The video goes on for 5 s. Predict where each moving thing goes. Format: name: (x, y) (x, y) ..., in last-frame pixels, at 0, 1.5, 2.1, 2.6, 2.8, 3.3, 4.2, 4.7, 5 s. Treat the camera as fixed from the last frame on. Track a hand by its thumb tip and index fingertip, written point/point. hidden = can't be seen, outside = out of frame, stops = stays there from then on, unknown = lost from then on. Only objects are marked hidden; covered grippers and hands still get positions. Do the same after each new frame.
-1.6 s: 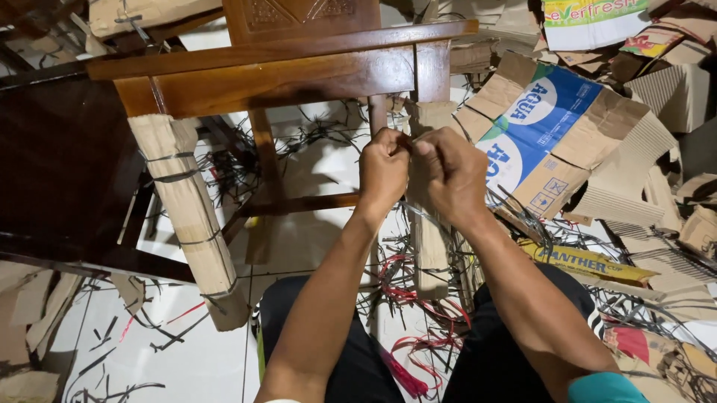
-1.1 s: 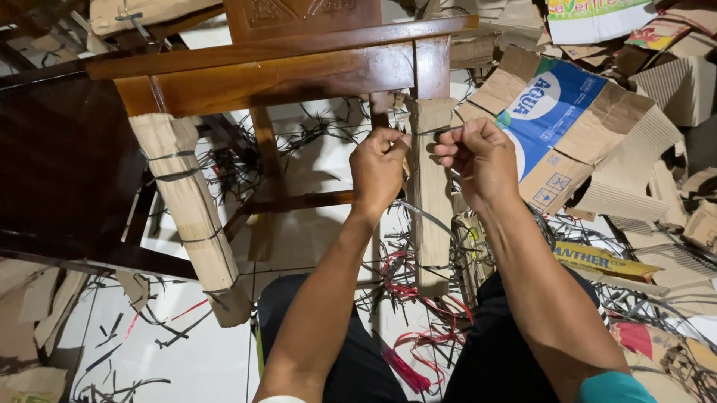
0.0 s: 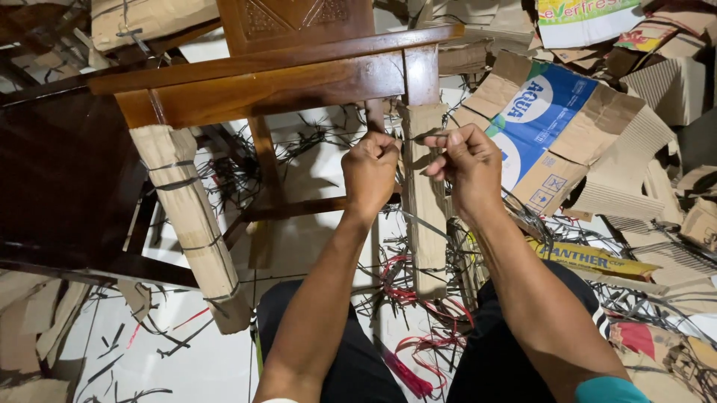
black plastic tie strip: (417, 138) (403, 138) (408, 137) (407, 141) (406, 139) (403, 138) (403, 134) (406, 142) (407, 144)
left hand: (394, 146)/(397, 148) (393, 143)/(395, 135) (393, 144)/(392, 123) (396, 144)/(394, 123) (392, 145)/(389, 122) (394, 144)/(392, 124) (395, 137)/(387, 116) stops
right hand: (451, 131)/(446, 145) (407, 167)/(408, 165) (434, 151)/(421, 142) (419, 153)/(409, 143) (420, 156)/(409, 146) (428, 155)/(411, 143) (415, 149)/(410, 136) (415, 142)/(421, 144) (416, 151)/(424, 155)

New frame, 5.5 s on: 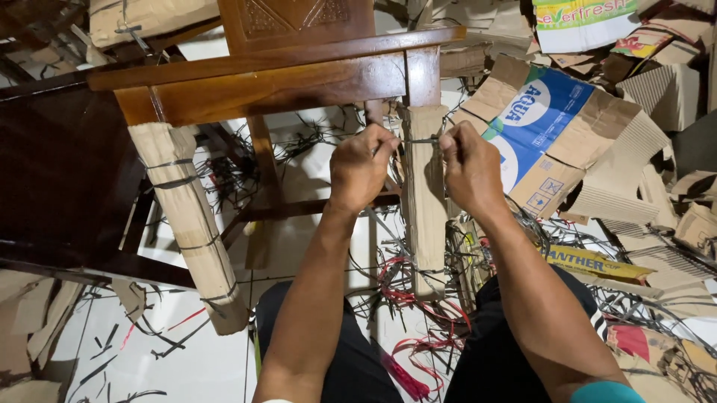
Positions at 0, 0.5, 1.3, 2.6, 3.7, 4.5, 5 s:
pink utility knife: (404, 378) (404, 378) (404, 378) (391, 363) (459, 297) (418, 175) (408, 213)
red plastic string: (427, 328) (427, 328) (427, 328) (427, 328) (433, 312) (422, 258) (418, 275)
left hand: (397, 142)/(394, 142) (406, 139)/(402, 156) (389, 155)/(388, 174) (335, 234)/(332, 247) (396, 149)/(398, 150) (389, 156)/(392, 165) (374, 149)/(379, 158)
right hand: (445, 137)/(446, 149) (443, 129)/(438, 144) (450, 143)/(449, 155) (387, 361)/(396, 361) (475, 317)/(455, 317) (420, 192)/(425, 206) (412, 232)/(417, 245)

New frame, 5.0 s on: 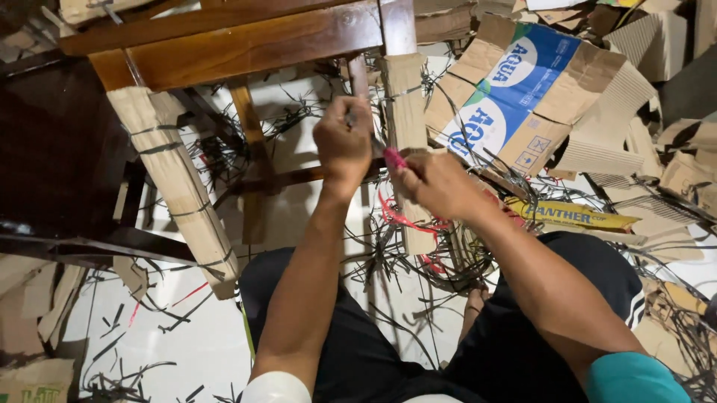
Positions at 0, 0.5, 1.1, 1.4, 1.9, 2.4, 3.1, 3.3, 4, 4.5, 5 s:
pink utility knife: (394, 159) (403, 309) (431, 336) stops
black plastic tie strip: (356, 123) (357, 137) (381, 148) (419, 172) (430, 156) (430, 140) (430, 121) (433, 137) (407, 150) (404, 138) (394, 132)
red plastic string: (408, 221) (421, 266) (427, 276) stops
left hand: (358, 98)/(364, 107) (350, 128)/(357, 135) (384, 132)/(398, 156) (392, 119)/(413, 141) (398, 118)/(403, 143) (398, 117)/(416, 125) (365, 121)/(372, 126) (366, 123)/(374, 139) (391, 147)/(396, 159) (387, 138)/(393, 148) (391, 131)/(393, 140)
right hand: (399, 178)/(405, 192) (402, 320)/(409, 306) (418, 234)/(424, 237) (437, 182)/(423, 193) (444, 138)/(433, 143) (431, 122)/(430, 133) (433, 129)/(423, 140) (439, 131)/(434, 143) (392, 184)/(396, 193) (419, 143)/(411, 147) (404, 130)/(402, 130)

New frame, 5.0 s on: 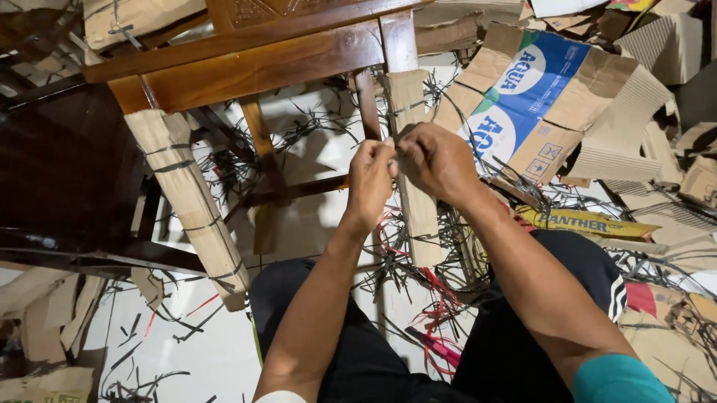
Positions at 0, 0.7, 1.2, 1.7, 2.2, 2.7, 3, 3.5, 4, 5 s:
black plastic tie strip: (397, 150) (410, 156) (410, 158) (403, 147) (407, 143) (392, 154) (393, 154) (382, 156) (401, 152) (412, 144)
left hand: (393, 149)/(396, 158) (413, 153)/(414, 157) (407, 152)/(403, 150) (398, 152)/(377, 130) (406, 148)/(398, 144) (394, 158)/(395, 159) (392, 159)/(396, 164) (399, 165)/(401, 168) (376, 139)/(383, 145) (410, 151)/(412, 141)
right hand: (407, 147)/(405, 147) (417, 166)/(418, 169) (418, 166)/(416, 158) (418, 154)/(411, 144) (421, 139)/(425, 145) (403, 151)/(405, 154) (400, 147)/(400, 151) (387, 152)/(389, 158) (425, 130)/(421, 138) (419, 143)/(421, 149)

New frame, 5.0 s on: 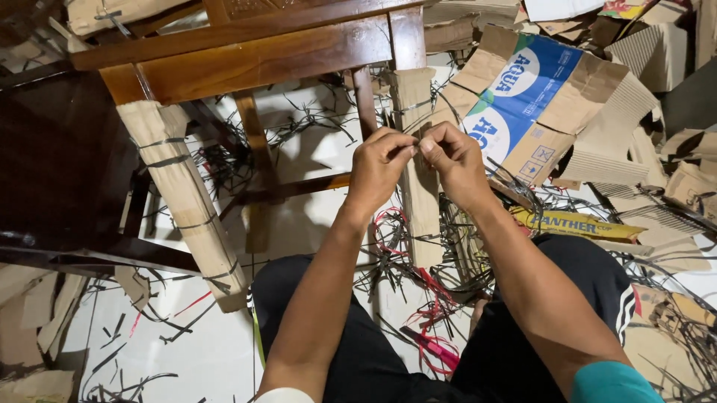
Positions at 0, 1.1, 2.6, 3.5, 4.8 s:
black plastic tie strip: (417, 142) (402, 135) (415, 142) (418, 143) (414, 148)
left hand: (414, 150)/(417, 140) (399, 140)/(395, 131) (382, 153)/(386, 155) (392, 135)/(393, 141) (399, 158)/(395, 159)
right hand: (424, 141)/(425, 148) (410, 141)/(409, 136) (438, 136)/(441, 147) (446, 145)/(449, 155) (410, 337)/(414, 327)

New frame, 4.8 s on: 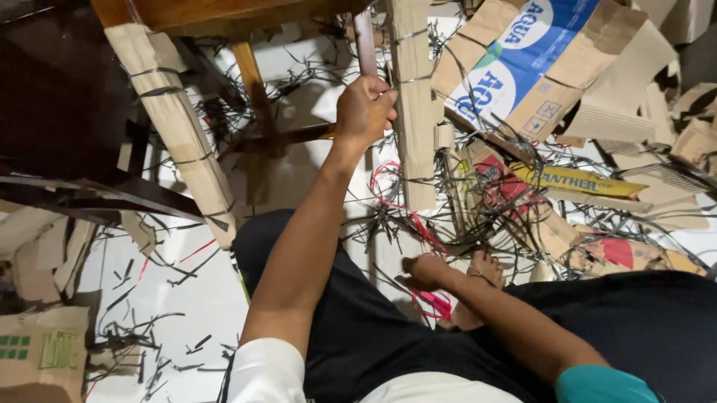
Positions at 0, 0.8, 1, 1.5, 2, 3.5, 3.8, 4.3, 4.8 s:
pink utility knife: (431, 300) (422, 266) (442, 239) (454, 111) (417, 101) (397, 262) stops
black plastic tie strip: (410, 81) (410, 78) (409, 81) (410, 78) (396, 91) hidden hidden hidden hidden
long black plastic strip: hidden hidden hidden hidden (411, 302) (362, 228) (353, 220) (351, 210) (348, 141)
red plastic string: (421, 229) (413, 223) (408, 224) (439, 223) (436, 214) (382, 206) stops
left hand: (394, 91)/(390, 93) (385, 98)/(386, 95) (386, 99)/(388, 97) (381, 100)/(384, 101) (390, 102)/(391, 103) (290, 113)/(294, 113) (294, 120)/(297, 116) (295, 136)/(279, 151) (353, 148)/(355, 139)
right hand: (404, 281)/(408, 272) (425, 274)/(425, 264) (453, 253)/(448, 245) (453, 131)/(455, 121) (406, 130)/(413, 119) (374, 243)/(386, 247) (367, 224)/(366, 207) (349, 203)/(343, 201) (362, 140)/(357, 121)

